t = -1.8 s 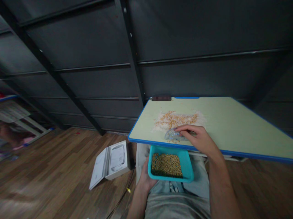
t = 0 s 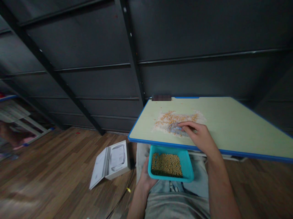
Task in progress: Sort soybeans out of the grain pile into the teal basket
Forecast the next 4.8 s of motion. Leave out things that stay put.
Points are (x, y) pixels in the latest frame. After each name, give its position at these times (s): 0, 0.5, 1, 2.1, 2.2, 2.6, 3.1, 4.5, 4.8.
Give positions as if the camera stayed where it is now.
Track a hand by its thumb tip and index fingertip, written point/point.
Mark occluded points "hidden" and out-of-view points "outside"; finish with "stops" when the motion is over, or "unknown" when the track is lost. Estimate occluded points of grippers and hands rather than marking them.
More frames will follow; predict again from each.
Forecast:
clear plastic protractor: (178, 129) (175, 131) (175, 134) (175, 133) (175, 133) (174, 136) (175, 137) (176, 132) (176, 133)
right hand: (184, 127)/(178, 127) (182, 128)/(176, 129) (182, 130)/(176, 131) (182, 130)/(177, 130) (182, 130)/(176, 130) (182, 132)/(176, 133) (182, 133)/(176, 135) (182, 130)/(177, 130) (182, 130)/(177, 130)

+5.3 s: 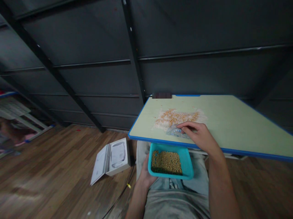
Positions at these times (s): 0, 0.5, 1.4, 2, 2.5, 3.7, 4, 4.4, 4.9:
clear plastic protractor: (176, 131) (176, 131) (176, 131) (176, 131) (176, 131) (179, 125) (177, 127) (177, 128) (175, 131)

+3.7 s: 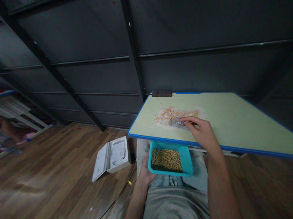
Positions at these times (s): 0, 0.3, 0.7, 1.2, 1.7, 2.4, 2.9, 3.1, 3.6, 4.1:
clear plastic protractor: (179, 123) (177, 125) (177, 125) (175, 128) (183, 119) (178, 124) (178, 125) (177, 126) (176, 132) (178, 123)
right hand: (186, 122)/(179, 121) (184, 124)/(178, 123) (185, 124)/(178, 124) (183, 127)/(177, 127) (189, 120)/(183, 118) (186, 123)/(179, 122) (185, 124)/(179, 123) (184, 125)/(179, 124) (183, 129)/(178, 130) (185, 123)/(180, 122)

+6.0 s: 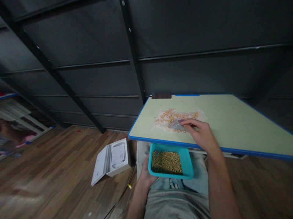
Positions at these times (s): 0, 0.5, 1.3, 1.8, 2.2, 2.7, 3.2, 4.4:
clear plastic protractor: (178, 125) (176, 129) (175, 131) stops
right hand: (185, 125)/(179, 125) (183, 128)/(178, 128) (183, 130)/(178, 131) stops

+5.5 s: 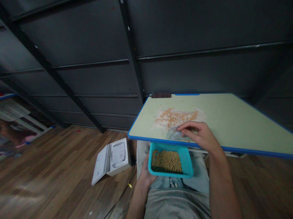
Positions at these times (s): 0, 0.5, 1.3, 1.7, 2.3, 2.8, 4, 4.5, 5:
clear plastic protractor: (176, 134) (176, 131) (175, 135) (178, 126) (175, 135) (175, 128) (174, 135) (178, 123) (180, 122)
right hand: (182, 131)/(178, 132) (182, 130)/(179, 131) (181, 132)/(178, 133) (184, 126)/(179, 125) (181, 132)/(178, 133) (182, 127)/(178, 127) (180, 132)/(177, 133) (185, 123)/(180, 123) (187, 122)/(181, 123)

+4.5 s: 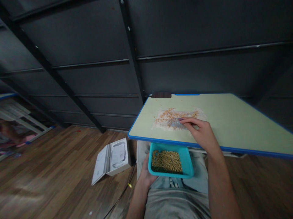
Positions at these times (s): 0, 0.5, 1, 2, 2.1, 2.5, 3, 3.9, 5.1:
clear plastic protractor: (178, 123) (180, 122) (177, 126) (177, 126) (176, 127) (176, 128) (177, 129) (176, 129) (175, 131)

